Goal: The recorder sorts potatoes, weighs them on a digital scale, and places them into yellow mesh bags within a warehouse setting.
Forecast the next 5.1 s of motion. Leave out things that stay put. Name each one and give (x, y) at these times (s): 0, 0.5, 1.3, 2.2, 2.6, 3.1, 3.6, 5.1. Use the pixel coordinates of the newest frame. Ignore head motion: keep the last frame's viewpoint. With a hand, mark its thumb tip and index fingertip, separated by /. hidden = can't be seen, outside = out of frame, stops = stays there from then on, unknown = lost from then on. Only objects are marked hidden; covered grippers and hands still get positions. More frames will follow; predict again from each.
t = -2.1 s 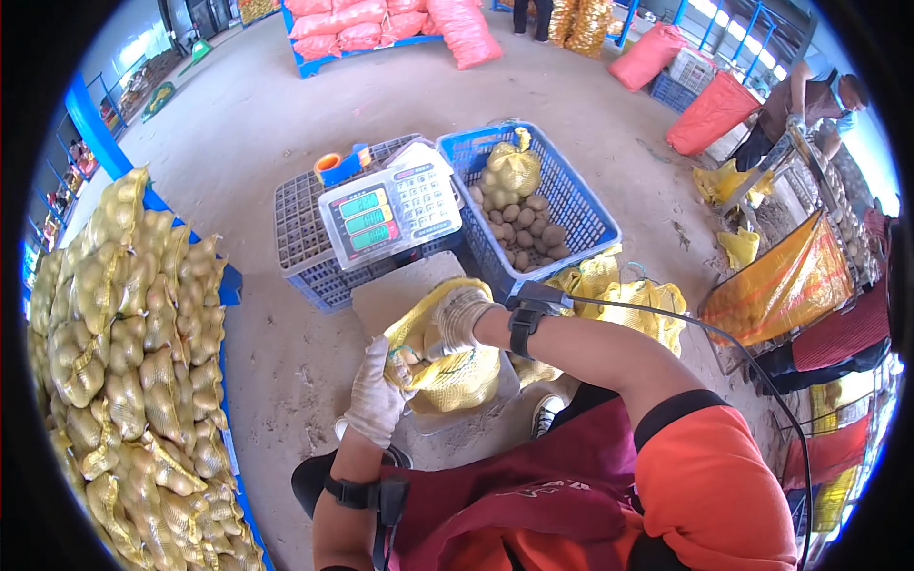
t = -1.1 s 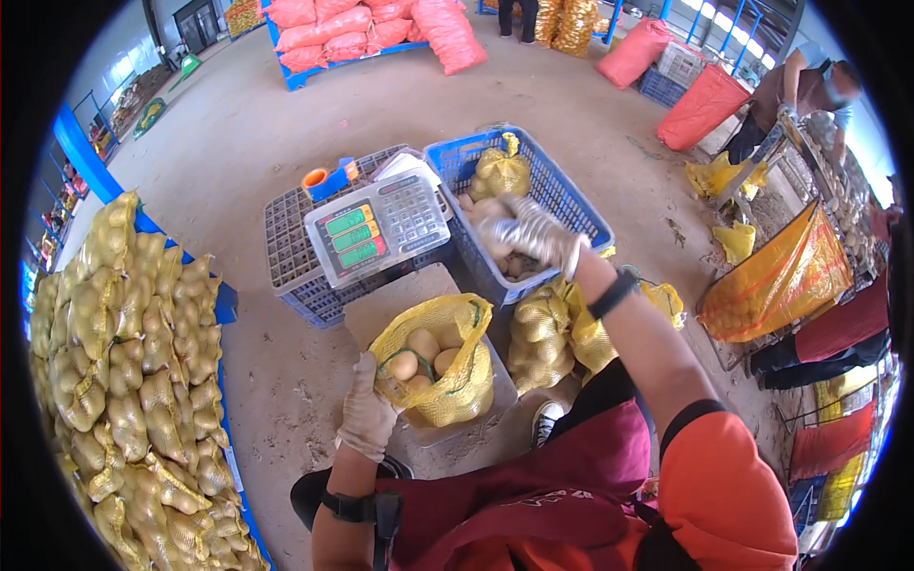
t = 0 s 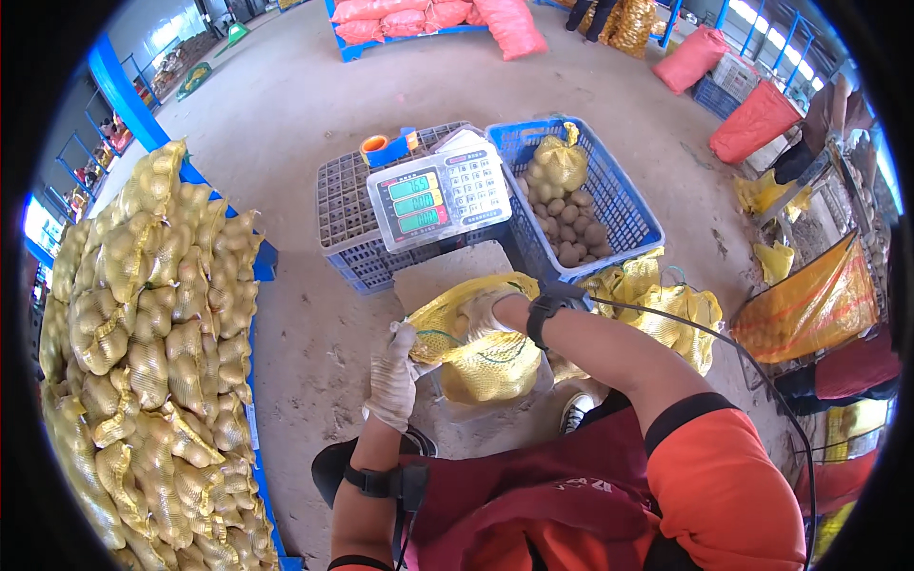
large oblong potato: hidden (500, 274) (605, 227) (544, 352) (540, 333) (533, 304) (523, 267) (507, 296)
small oval potato: hidden hidden hidden hidden hidden hidden (569, 308) (562, 328)
left hand: (408, 326)/(422, 319) (387, 328)/(390, 319) (372, 325)/(377, 312) (446, 374)/(444, 344) (445, 352)/(446, 326) (425, 353)/(429, 329) (374, 338)/(368, 317) (400, 337)/(387, 313)
right hand: (460, 341)/(460, 315) (508, 308)/(479, 272) (611, 220)/(600, 216) (549, 381)/(530, 371) (474, 325)/(468, 329) (489, 356)/(467, 329) (542, 272)/(508, 244) (521, 297)/(499, 288)

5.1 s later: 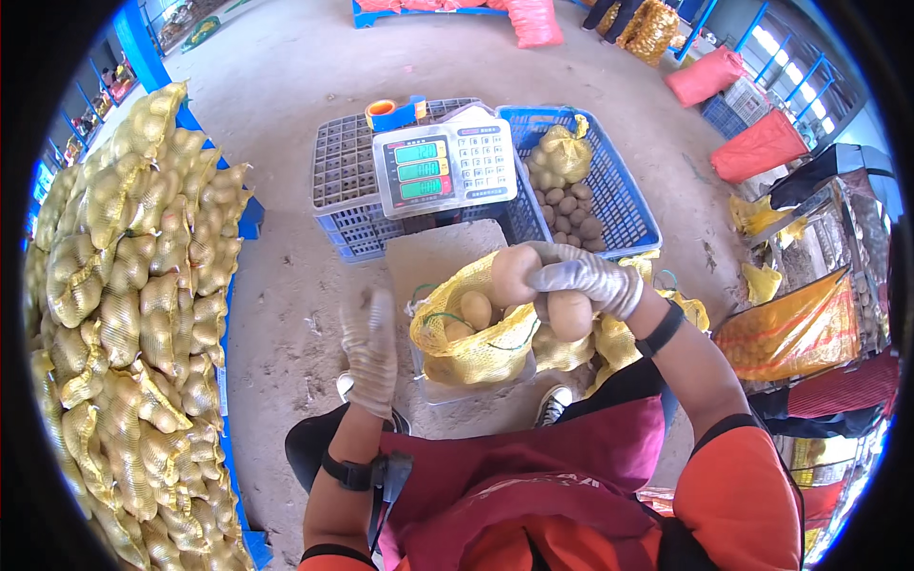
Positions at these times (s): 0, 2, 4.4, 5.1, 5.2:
large oblong potato: (516, 274) (479, 312) hidden (479, 288) (485, 301)
small oval potato: (568, 314) (508, 321) hidden hidden hidden
left hand: (394, 306)/(381, 280) (439, 324)/(443, 304) (439, 320)/(440, 305) (419, 307)/(425, 294) (417, 307)/(423, 293)
right hand: (532, 277)/(505, 265) (505, 316)/(504, 295) (495, 306)/(488, 302) (493, 291)/(465, 268) (489, 326)/(470, 275)

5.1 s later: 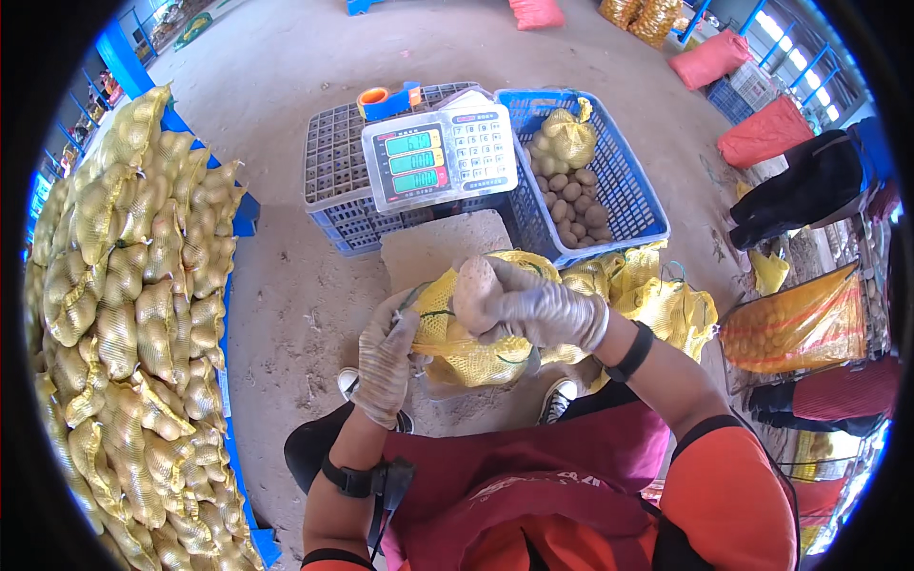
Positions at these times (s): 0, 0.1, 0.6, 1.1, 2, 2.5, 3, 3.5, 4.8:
open yellow mesh bag of potatoes: (474, 343) (471, 342) (464, 339) (468, 309) (468, 309) (468, 309) (463, 324) (466, 338) (497, 307)
large oblong potato: (477, 293) (483, 307) (486, 313) hidden hidden hidden hidden hidden hidden
left hand: (413, 314)/(421, 297) (412, 313)/(419, 296) (401, 314)/(412, 296) (393, 323)/(385, 294) (344, 325)/(316, 276) (343, 298)/(338, 270) (423, 333)/(428, 322) (408, 331)/(417, 324) (441, 297)/(447, 300)
right hand: (492, 298)/(462, 269) (488, 335)/(467, 278) (498, 343)/(495, 280) (714, 312)/(709, 310) (733, 311)/(733, 299) (583, 287)/(582, 279) (497, 301)/(491, 276) (606, 181)/(607, 175) (572, 228)/(538, 206)

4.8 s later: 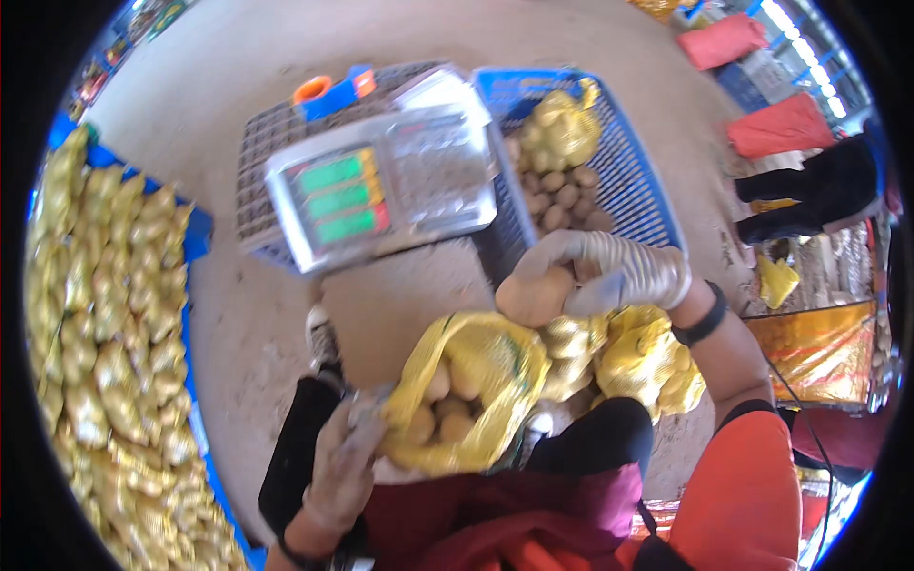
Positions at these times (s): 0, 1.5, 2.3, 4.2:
open yellow mesh bag of potatoes: (460, 393) (413, 415) (413, 415) (465, 432)
left hand: (376, 417)/(389, 406) (244, 417)/(259, 376) (262, 400)/(274, 369) (393, 378)/(471, 381)
right hand: (566, 316)/(516, 274) (452, 141)/(446, 113) (483, 155)/(480, 150) (508, 337)/(502, 379)

